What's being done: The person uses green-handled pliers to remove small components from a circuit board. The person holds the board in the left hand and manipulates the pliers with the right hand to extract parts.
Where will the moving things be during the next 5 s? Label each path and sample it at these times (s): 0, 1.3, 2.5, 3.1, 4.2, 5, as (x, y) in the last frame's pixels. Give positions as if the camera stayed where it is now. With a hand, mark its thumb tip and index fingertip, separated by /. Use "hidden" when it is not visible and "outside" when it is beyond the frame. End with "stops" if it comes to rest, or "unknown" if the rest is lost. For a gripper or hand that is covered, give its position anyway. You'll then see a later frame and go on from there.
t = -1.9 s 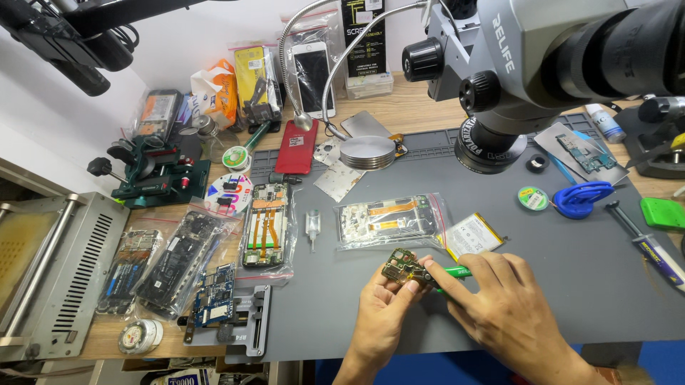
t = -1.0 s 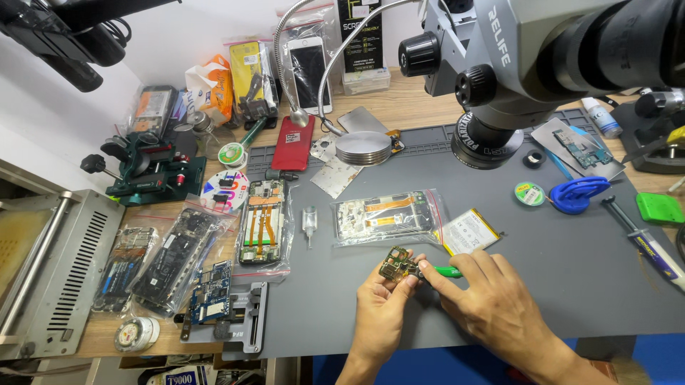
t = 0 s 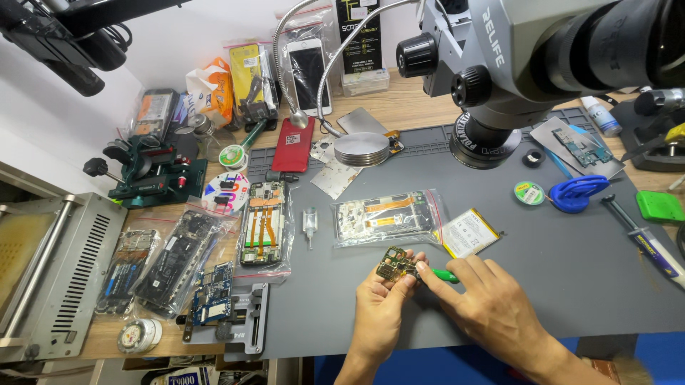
small green circuit board: (398, 265) (401, 266) (405, 265) (407, 267) (415, 275) (419, 277)
green-handled pliers: (441, 276) (443, 276) (478, 289) (446, 289) (457, 294) (463, 299)
left hand: (412, 276)/(411, 252) (415, 279)/(417, 256) (408, 281)/(397, 243) (409, 284)/(401, 240) (417, 288)/(402, 244) (420, 294)/(405, 246)
right hand: (440, 285)/(422, 268) (453, 284)/(424, 267) (470, 294)/(462, 263) (433, 298)/(434, 264) (442, 300)/(446, 270) (450, 311)/(447, 276)

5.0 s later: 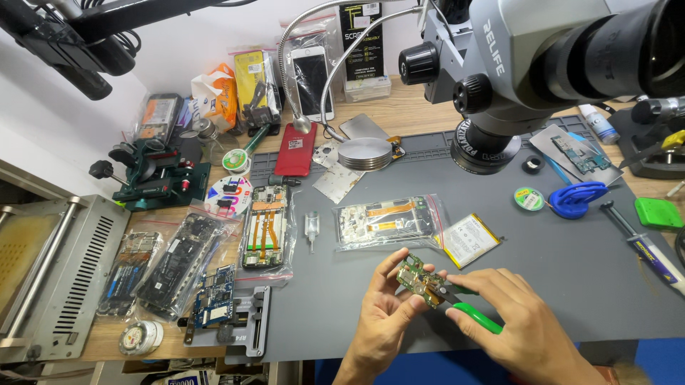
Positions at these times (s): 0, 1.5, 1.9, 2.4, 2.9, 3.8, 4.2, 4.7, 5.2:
small green circuit board: (421, 281) (417, 277) (414, 276) (417, 275) (413, 270) (400, 269) (401, 273) (402, 265) (403, 267)
green-handled pliers: (463, 303) (464, 301) (466, 304) (455, 297) (447, 292) (495, 271) (512, 264) (517, 274) (510, 276)
left hand: (422, 298)/(407, 250) (415, 294)/(398, 247) (410, 287)/(406, 253) (412, 289)/(412, 262) (416, 284)/(420, 259) (402, 280)/(390, 250) (403, 283)/(392, 250) (402, 277)/(387, 247) (398, 275)/(388, 242)
right hand: (451, 315)/(448, 280) (451, 308)/(456, 275) (455, 311)/(463, 280) (442, 299)/(450, 271) (431, 297)/(445, 270) (482, 280)/(497, 251) (490, 268)/(515, 247) (492, 280)/(516, 268) (489, 282)/(492, 267)

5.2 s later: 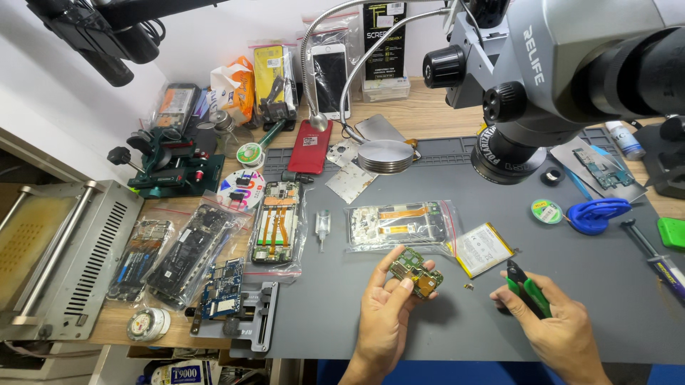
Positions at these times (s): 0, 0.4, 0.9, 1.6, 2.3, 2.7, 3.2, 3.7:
small green circuit board: (415, 273) (414, 279) (415, 278) (415, 271) (415, 276) (421, 278) (432, 280) (436, 281)
green-handled pliers: (524, 289) (529, 287) (531, 293) (565, 305) (471, 293) (462, 288) (467, 285) (467, 285)
left hand: (410, 280)/(401, 246) (406, 279)/(405, 252) (407, 279)/(410, 268) (413, 281)/(409, 255) (414, 285)/(418, 261) (418, 288)/(423, 265) (426, 288)/(434, 270) (428, 291)/(431, 258)
right hand: (502, 294)/(506, 279) (504, 292)/(507, 276) (508, 295)/(507, 285) (565, 297)/(528, 280) (470, 303)/(469, 270) (460, 294)/(461, 267) (465, 286)/(468, 263) (466, 291)/(466, 266)

